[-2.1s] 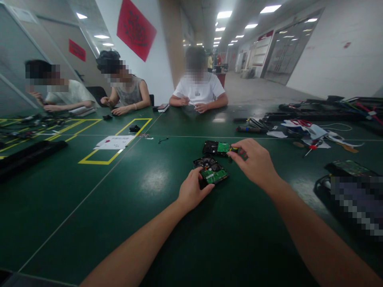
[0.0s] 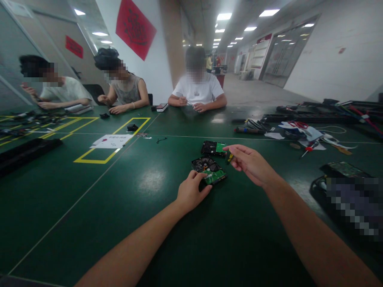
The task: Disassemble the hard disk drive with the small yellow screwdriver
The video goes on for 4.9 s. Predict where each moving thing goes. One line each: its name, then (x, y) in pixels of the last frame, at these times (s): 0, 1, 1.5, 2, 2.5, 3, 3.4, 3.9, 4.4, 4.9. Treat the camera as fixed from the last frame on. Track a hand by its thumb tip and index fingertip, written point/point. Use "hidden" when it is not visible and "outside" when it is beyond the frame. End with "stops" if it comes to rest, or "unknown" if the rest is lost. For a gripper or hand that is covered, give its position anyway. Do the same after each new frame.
right hand: (229, 148)/(225, 150) (230, 148)/(229, 148) (231, 148)/(227, 148) (232, 146)/(228, 144) (228, 150)/(227, 152) (232, 146)/(230, 150) (233, 146)/(230, 144) (231, 147)/(229, 151) (229, 149)/(232, 152) (233, 147)/(228, 150)

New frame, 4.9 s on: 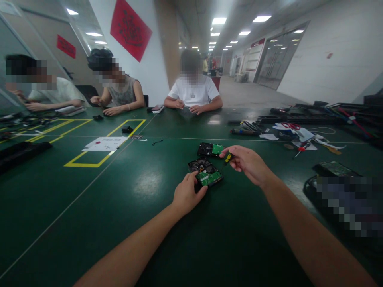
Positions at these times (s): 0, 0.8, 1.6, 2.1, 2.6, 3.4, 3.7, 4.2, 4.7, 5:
right hand: (228, 149)/(223, 151) (228, 149)/(227, 150) (226, 152)/(223, 156) (225, 154)/(230, 155) (229, 150)/(229, 155) (231, 147)/(229, 152) (223, 145)/(230, 147) (228, 148)/(232, 150) (230, 148)/(229, 148) (224, 151)/(224, 150)

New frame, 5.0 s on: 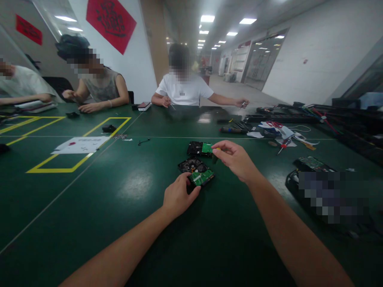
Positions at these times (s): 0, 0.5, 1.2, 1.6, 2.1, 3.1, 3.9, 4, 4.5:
small yellow and black screwdriver: (215, 158) (221, 150) (217, 151) stops
right hand: (213, 151)/(213, 149) (217, 151)/(214, 142) (213, 152)/(210, 141) (213, 155)/(210, 143) (216, 149)/(211, 143) (213, 152)/(211, 143) (212, 155)/(211, 144) (213, 155)/(210, 143) (217, 153)/(214, 142)

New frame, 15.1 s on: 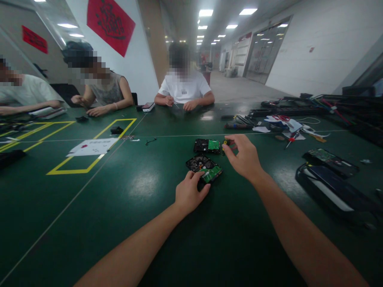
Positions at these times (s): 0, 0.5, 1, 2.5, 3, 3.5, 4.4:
small yellow and black screwdriver: (226, 143) (229, 144) (228, 143) (268, 146) (294, 159) (240, 138) (228, 142)
right hand: (227, 146)/(225, 138) (227, 146)/(226, 140) (226, 146)/(226, 141) (262, 144)/(267, 139) (289, 156)/(292, 153) (237, 138)/(238, 132) (225, 146)/(224, 138)

